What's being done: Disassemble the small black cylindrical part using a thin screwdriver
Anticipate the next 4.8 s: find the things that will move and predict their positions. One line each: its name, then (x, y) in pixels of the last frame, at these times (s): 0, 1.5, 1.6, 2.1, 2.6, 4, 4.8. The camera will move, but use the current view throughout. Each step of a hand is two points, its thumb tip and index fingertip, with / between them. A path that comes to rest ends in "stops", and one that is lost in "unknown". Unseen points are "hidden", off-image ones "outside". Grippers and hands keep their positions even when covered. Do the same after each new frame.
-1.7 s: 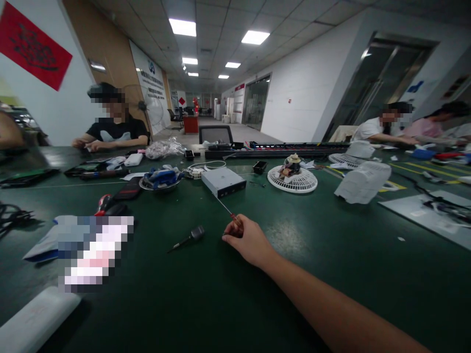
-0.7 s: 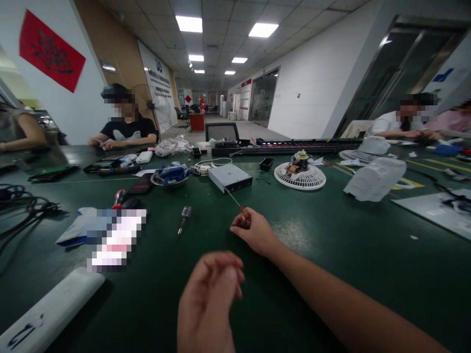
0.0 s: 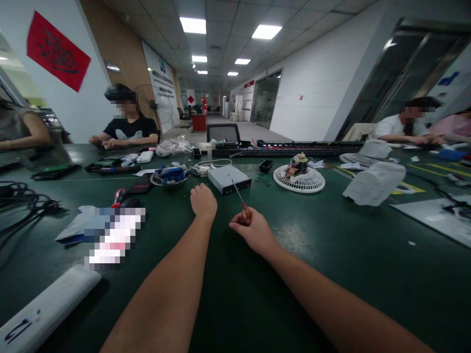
thin red-handled screwdriver: (245, 207) (238, 216) (237, 215) (236, 223) (232, 214) (239, 211) (221, 230)
black cylindrical part: hidden (211, 246) (211, 246) (216, 246) (193, 225) (202, 235) (209, 253)
left hand: (207, 190)/(203, 186) (217, 253)/(218, 241) (217, 253)/(220, 242) (217, 256)/(224, 242) (200, 229)/(196, 218) (199, 239)/(208, 234) (206, 257)/(217, 256)
right hand: (231, 224)/(237, 220) (221, 242)/(227, 234) (220, 243)/(227, 234) (220, 248)/(230, 237) (236, 217)/(231, 219) (237, 214)/(240, 225) (229, 242)/(231, 241)

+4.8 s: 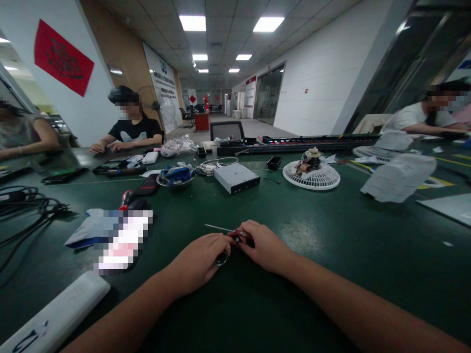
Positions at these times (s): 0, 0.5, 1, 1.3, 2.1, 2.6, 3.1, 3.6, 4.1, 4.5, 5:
thin red-handled screwdriver: (232, 231) (248, 217) (242, 226) (240, 227) (240, 226) (243, 232) (243, 228) (261, 206) (258, 215) (259, 230) (249, 226)
black cylindrical part: (221, 257) (219, 246) (223, 253) (225, 253) (210, 234) (213, 238) (212, 235) (204, 225) (215, 237) (221, 246) (226, 254)
left hand: (218, 262)/(230, 260) (224, 251)/(227, 228) (230, 261)/(233, 246) (232, 261)/(234, 244) (217, 240)/(216, 226) (218, 244)/(220, 231) (217, 241)/(219, 226) (209, 226)/(208, 215) (220, 242)/(224, 225) (224, 252)/(231, 237) (229, 264)/(237, 247)
right hand: (240, 244)/(244, 244) (234, 246)/(236, 228) (231, 251)/(238, 242) (232, 247)/(237, 244) (243, 227)/(234, 225) (245, 232)/(238, 233) (244, 228)/(242, 230) (250, 220)/(260, 221) (237, 233)/(248, 230) (236, 246)/(258, 244) (234, 254)/(247, 245)

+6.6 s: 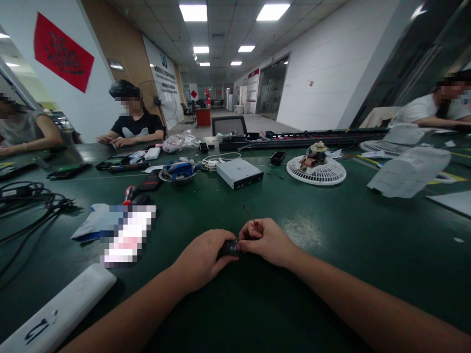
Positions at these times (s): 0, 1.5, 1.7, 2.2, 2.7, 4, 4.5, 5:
thin red-handled screwdriver: (254, 223) (247, 220) (249, 223) (248, 221) (246, 224) (254, 207) (248, 212) (243, 224)
black cylindrical part: (230, 248) (215, 231) (216, 232) (217, 234) (214, 232) (227, 241) (230, 243) (224, 236)
left hand: (233, 258)/(235, 244) (220, 236)/(219, 225) (221, 237)/(221, 226) (221, 238)/(221, 227) (217, 235)/(219, 225) (229, 250)/(236, 232) (233, 253)/(239, 239) (229, 245)/(229, 232)
right hand: (237, 247)/(251, 245) (250, 219)/(245, 219) (251, 221)/(246, 223) (249, 221)/(244, 222) (248, 223)/(243, 225) (254, 207)/(258, 223) (242, 233)/(244, 224) (238, 246)/(246, 238)

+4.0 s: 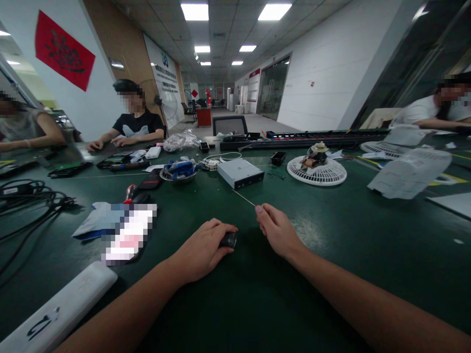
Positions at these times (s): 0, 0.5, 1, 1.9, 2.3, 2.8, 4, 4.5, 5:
thin red-handled screwdriver: (255, 206) (249, 211) (243, 223) (246, 224) (247, 223) (246, 210) (250, 220) (251, 220) (252, 205)
black cylindrical part: (228, 239) (230, 242) (225, 235) (234, 252) (236, 253) (210, 220) (218, 229) (219, 230) (206, 216)
small round end cap: hidden hidden hidden hidden hidden hidden (228, 226) (244, 229) (244, 229)
left hand: (230, 249)/(237, 231) (233, 252)/(240, 238) (230, 244)/(230, 231) (234, 256)/(241, 248) (235, 257)/(243, 246) (215, 225)/(215, 212) (221, 234)/(225, 222) (221, 235)/(226, 223) (212, 221)/(207, 206)
right hand: (255, 206)/(259, 222) (243, 232)/(245, 223) (239, 245)/(247, 237) (239, 250)/(247, 239) (241, 246)/(251, 239) (251, 213)/(245, 214) (253, 216)/(248, 220) (253, 218)/(248, 220) (256, 206)/(249, 213)

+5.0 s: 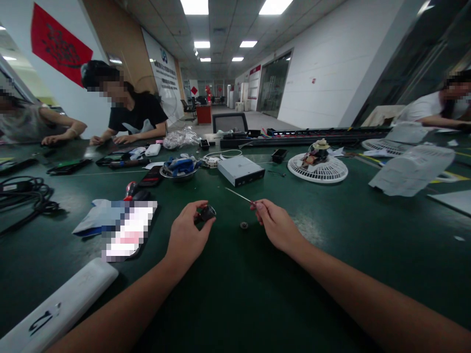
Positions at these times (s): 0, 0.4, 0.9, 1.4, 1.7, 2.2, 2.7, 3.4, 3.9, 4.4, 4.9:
thin red-handled screwdriver: (252, 202) (248, 211) (252, 209) (247, 217) (245, 220) (246, 218) (243, 211) (248, 216) (243, 216) (236, 263) (254, 212)
black cylindrical part: (206, 214) (211, 218) (223, 231) (230, 238) (231, 242) (231, 241) (207, 216) (216, 224) (209, 218) (205, 211) (229, 231)
small round end cap: (244, 226) (242, 227) (239, 229) (238, 235) hidden hidden hidden (226, 223) (234, 275) (233, 281) (238, 228)
left hand: (211, 218)/(207, 203) (216, 224)/(215, 207) (219, 235)/(230, 225) (230, 242)/(238, 228) (232, 247)/(240, 232) (233, 246)/(239, 232) (212, 221)/(207, 210) (217, 228)/(221, 219) (212, 222)/(213, 210) (209, 215)/(209, 202) (228, 240)/(234, 221)
right hand: (256, 204)/(249, 211) (244, 232)/(247, 225) (241, 229)/(244, 223) (239, 234)/(243, 228) (238, 241)/(245, 234) (236, 238)/(244, 233) (250, 214)/(241, 209) (251, 217)/(245, 217) (243, 221)/(241, 219) (237, 294)/(230, 278) (240, 228)/(243, 223)

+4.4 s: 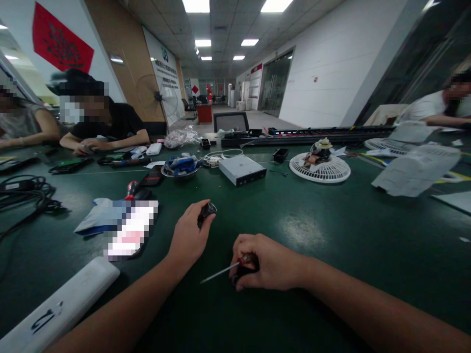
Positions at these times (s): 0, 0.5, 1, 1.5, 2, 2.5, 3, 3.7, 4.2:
thin red-handled screwdriver: (238, 263) (256, 212) (251, 219) (254, 232) (253, 240) (248, 210) (249, 217) (248, 219) (254, 208)
black cylindrical part: (207, 211) (231, 230) (233, 236) (235, 242) (234, 243) (214, 218) (214, 222) (215, 223) (218, 225)
small round end cap: (235, 280) (240, 227) hidden hidden hidden hidden hidden (229, 229) (229, 229)
left hand: (211, 214)/(211, 202) (230, 239)/(236, 221) (231, 245)/(239, 230) (233, 248)/(241, 234) (237, 251)/(241, 240) (218, 224)/(217, 212) (217, 225)/(220, 215) (219, 226)/(223, 213) (221, 229)/(224, 218)
right hand: (239, 294)/(233, 278) (243, 228)/(245, 222) (242, 235)/(248, 231) (242, 238)/(249, 238) (244, 241)/(256, 243) (251, 215)/(245, 213) (251, 220)/(243, 217) (248, 223)/(240, 216) (251, 213)/(254, 220)

